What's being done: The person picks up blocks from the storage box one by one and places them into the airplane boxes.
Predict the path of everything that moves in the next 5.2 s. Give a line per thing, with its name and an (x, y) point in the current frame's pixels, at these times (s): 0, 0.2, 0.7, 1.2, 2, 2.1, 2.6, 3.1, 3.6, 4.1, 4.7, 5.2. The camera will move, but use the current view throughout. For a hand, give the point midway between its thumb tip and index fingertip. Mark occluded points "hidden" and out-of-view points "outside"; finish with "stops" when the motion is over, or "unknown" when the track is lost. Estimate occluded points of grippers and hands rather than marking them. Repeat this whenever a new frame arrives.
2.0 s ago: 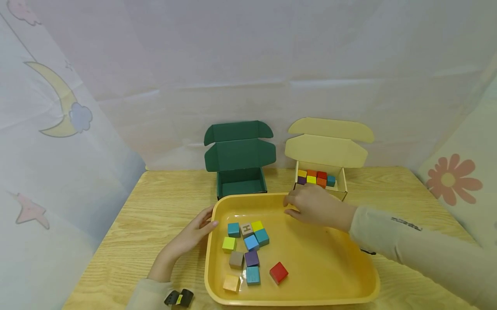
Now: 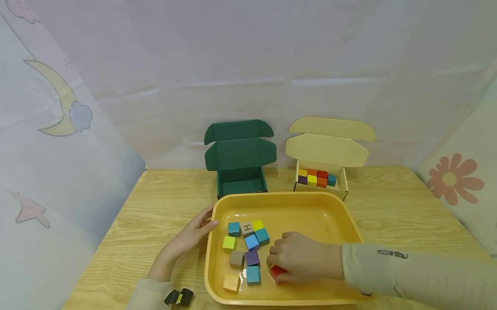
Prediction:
red block: (277, 272) (277, 275) (277, 276) (277, 274) (291, 262) (293, 260) (303, 240) (315, 224) (322, 209) (328, 191) (332, 180) (331, 180)
right hand: (278, 278) (279, 280) (280, 283) (280, 279) (294, 266) (296, 265) (306, 244) (318, 228) (324, 214) (328, 196) (333, 181) (335, 184)

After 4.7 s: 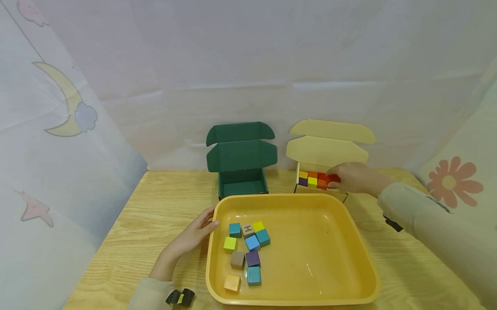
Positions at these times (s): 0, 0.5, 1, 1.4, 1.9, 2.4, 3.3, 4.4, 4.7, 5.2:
right hand: (333, 183) (335, 186) (334, 187) (335, 187) (336, 187) (334, 185) (309, 186) (271, 219) (267, 229) (267, 242)

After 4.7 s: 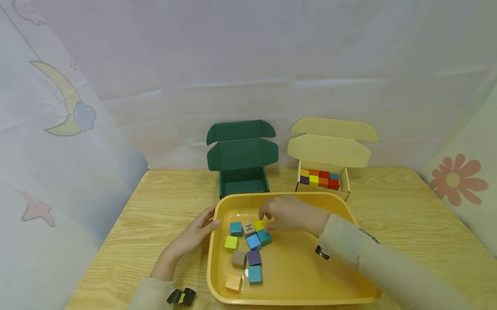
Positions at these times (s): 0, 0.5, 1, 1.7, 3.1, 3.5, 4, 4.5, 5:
teal block: (264, 237) (263, 236) (264, 236) (269, 231) (309, 183) (313, 178) (310, 179) (305, 178) (304, 180)
right hand: (268, 228) (268, 242) (268, 240) (272, 235) (314, 184) (317, 177) (313, 177) (310, 181) (310, 182)

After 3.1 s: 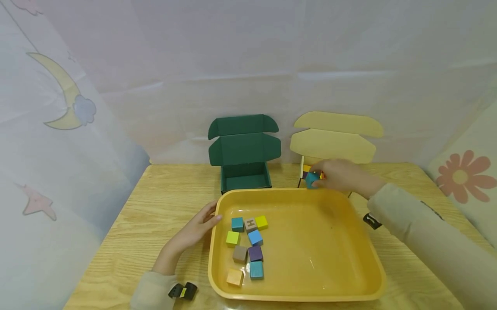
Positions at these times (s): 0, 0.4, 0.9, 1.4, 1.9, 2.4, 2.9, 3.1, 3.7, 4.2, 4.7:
right hand: (317, 181) (320, 173) (316, 173) (313, 177) (313, 179) (311, 178) (321, 170) (328, 171) (362, 192) (368, 208) (360, 217)

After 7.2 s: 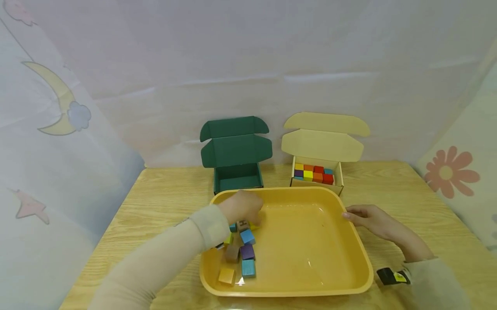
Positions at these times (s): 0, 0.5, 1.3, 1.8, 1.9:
yellow block: (255, 225) (257, 223) (253, 200) (246, 179) hidden
left hand: (261, 221) (259, 224) (258, 201) (252, 180) unknown

